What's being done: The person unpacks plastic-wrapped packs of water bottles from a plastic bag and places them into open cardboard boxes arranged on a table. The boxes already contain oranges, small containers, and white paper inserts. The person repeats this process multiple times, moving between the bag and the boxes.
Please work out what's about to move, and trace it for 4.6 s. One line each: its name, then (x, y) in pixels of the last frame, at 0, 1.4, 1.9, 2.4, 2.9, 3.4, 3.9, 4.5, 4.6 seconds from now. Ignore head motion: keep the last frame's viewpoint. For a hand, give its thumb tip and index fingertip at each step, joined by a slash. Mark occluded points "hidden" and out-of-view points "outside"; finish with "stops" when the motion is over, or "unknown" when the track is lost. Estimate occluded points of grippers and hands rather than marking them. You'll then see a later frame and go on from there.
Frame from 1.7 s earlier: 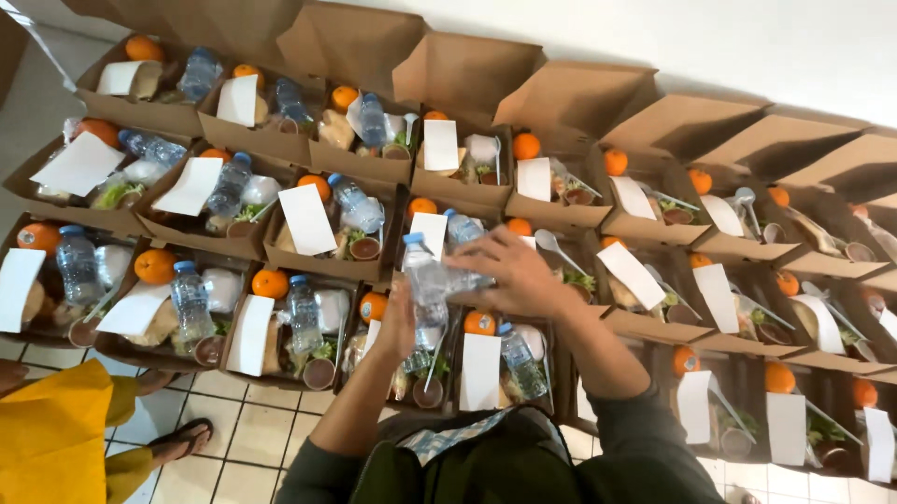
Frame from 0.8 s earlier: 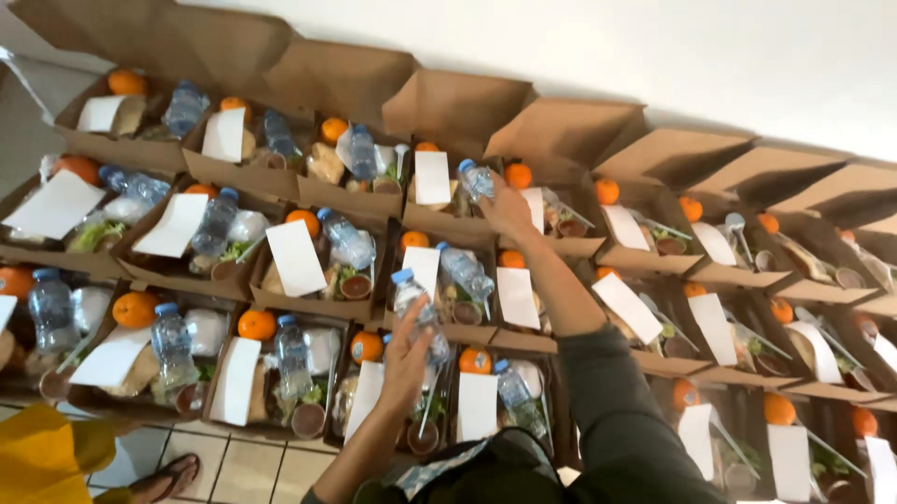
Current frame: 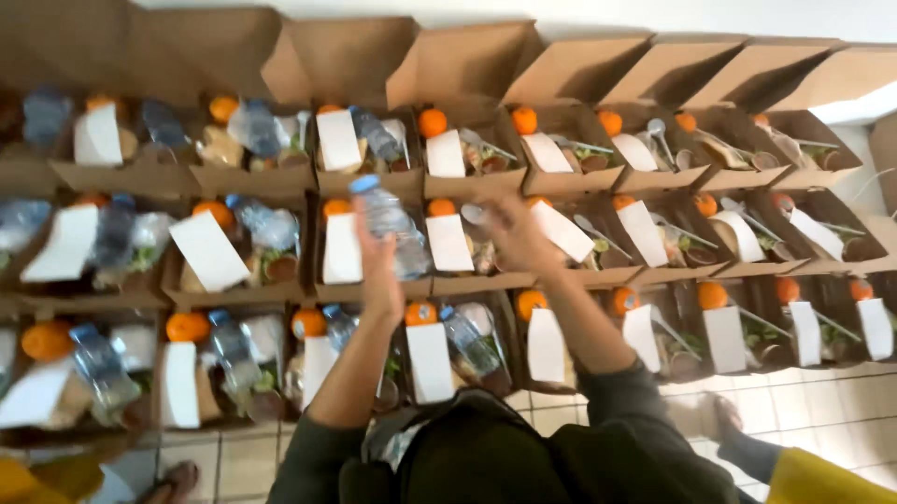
small water bottle with blue cap: (391, 227) (443, 336) outside outside outside (425, 481) (400, 485) outside outside
left hand: (392, 238)/(360, 204) outside outside outside (311, 498)/(325, 486) (392, 466)/(426, 463) (370, 498)/(394, 465) outside outside
right hand: (496, 210)/(492, 191) (463, 350)/(458, 328) outside (474, 442)/(465, 402) (515, 419)/(545, 378) (643, 377)/(693, 360) (450, 475)/(428, 448) outside outside

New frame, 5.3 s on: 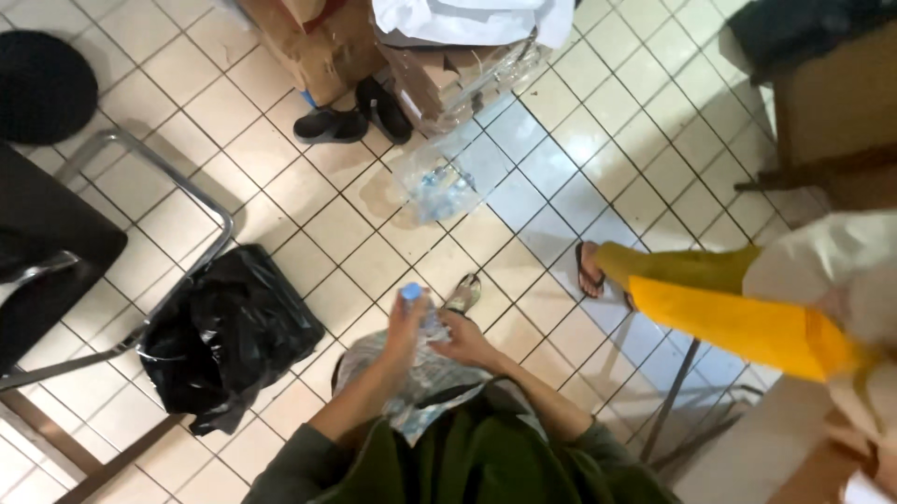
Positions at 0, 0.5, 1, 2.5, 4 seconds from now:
small water bottle with blue cap: (421, 315) (455, 219) (456, 162) (454, 162) (444, 179)
left hand: (424, 298)/(423, 291) (442, 223)/(433, 202) (431, 208)/(442, 202) (425, 177)/(425, 177) (423, 167)/(423, 166)
right hand: (432, 344)/(432, 315) (445, 223)/(451, 203) (445, 169)/(454, 156) (459, 161)/(459, 152) (456, 188)/(453, 174)

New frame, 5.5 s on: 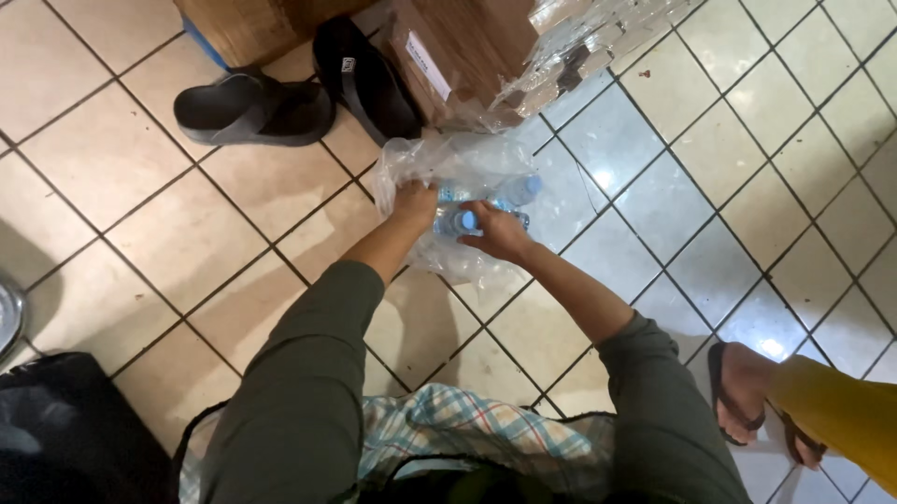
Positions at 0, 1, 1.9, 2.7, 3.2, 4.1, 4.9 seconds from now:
bunch of small water bottles: (486, 204) (486, 204) (472, 212) (466, 204) (467, 206) (481, 196) (474, 191)
left hand: (430, 200)/(430, 186) (440, 183)/(440, 179) (458, 208)/(449, 186) (437, 214)/(446, 204) (432, 202)/(438, 194) (461, 196)/(461, 180) (453, 196)/(455, 185)
right hand: (461, 241)/(462, 205) (516, 195)/(503, 181) (487, 226)/(480, 192) (479, 225)/(485, 185) (499, 249)/(483, 232) (498, 220)/(512, 178) (471, 223)/(471, 172)

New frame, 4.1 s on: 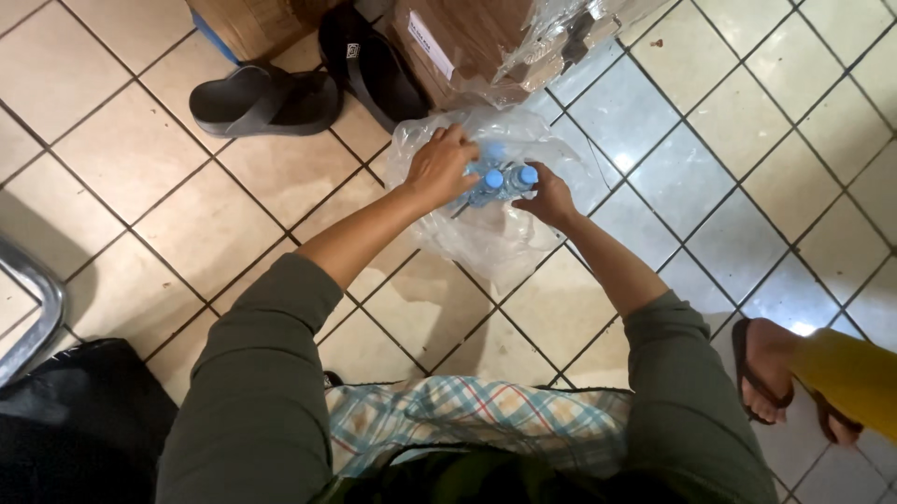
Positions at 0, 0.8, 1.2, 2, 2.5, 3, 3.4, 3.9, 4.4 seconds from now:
bunch of small water bottles: (493, 179) (488, 175) (484, 168) (486, 165) (473, 153) (423, 181) (135, 309) hidden hidden
left hand: (473, 181)/(474, 164) (466, 182)/(468, 171) (463, 198)/(465, 166) (465, 200)/(473, 174) (443, 190)/(440, 159) (391, 210)/(360, 173) outside unknown
right hand: (512, 204)/(525, 162) (485, 207)/(483, 157) (487, 191)/(491, 149) (480, 171)/(497, 152) (487, 170)/(510, 154) (455, 183)/(481, 171) (368, 212)/(419, 177) unknown

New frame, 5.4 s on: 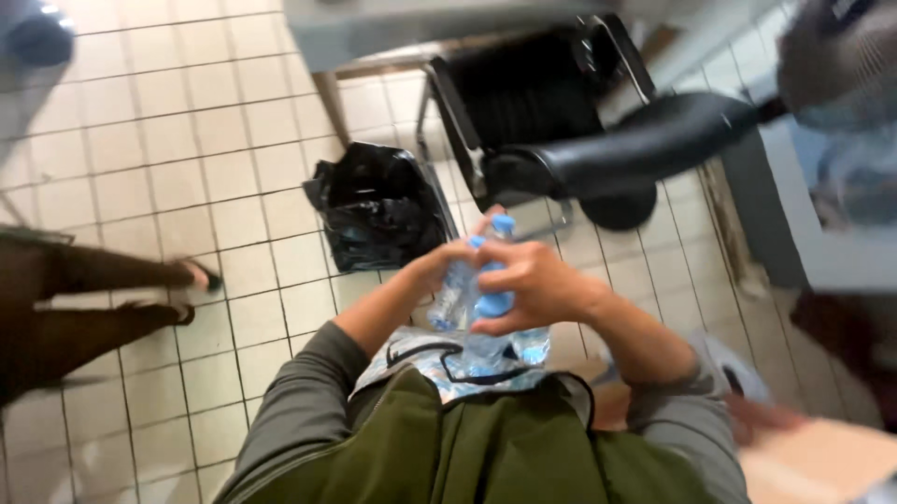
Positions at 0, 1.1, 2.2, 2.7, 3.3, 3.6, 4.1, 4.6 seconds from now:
bunch of small water bottles: (486, 301) (455, 311) (248, 369) (71, 221) outside outside outside outside
left hand: (472, 251)/(493, 207) (399, 331)/(423, 279) (174, 377)/(221, 331) (22, 267)/(82, 225) outside outside outside outside
right hand: (479, 326)/(493, 292) (482, 269)/(458, 262) (208, 310)/(205, 311) outside/(18, 128) outside outside outside outside

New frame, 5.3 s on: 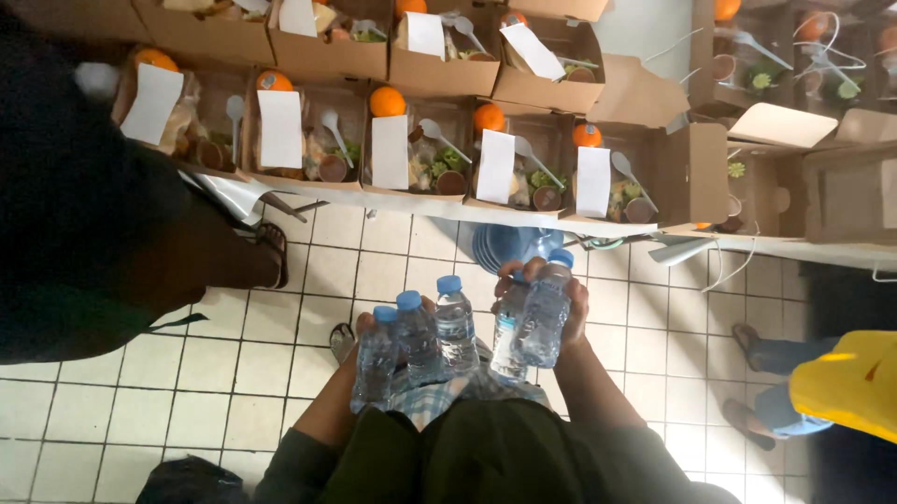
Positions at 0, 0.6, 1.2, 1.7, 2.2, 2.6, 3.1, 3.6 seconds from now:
bunch of small water bottles: (460, 333) (465, 357) (474, 353) (427, 428) outside outside outside outside
left hand: (375, 319)/(435, 310) (399, 306)/(454, 305) (386, 328)/(443, 325) (360, 402)/(410, 388) (366, 473)/(404, 454) outside outside outside
right hand: (582, 280)/(531, 280) (554, 380)/(522, 345) (585, 354)/(547, 321) (523, 443)/(484, 407) outside/(486, 474) outside outside outside

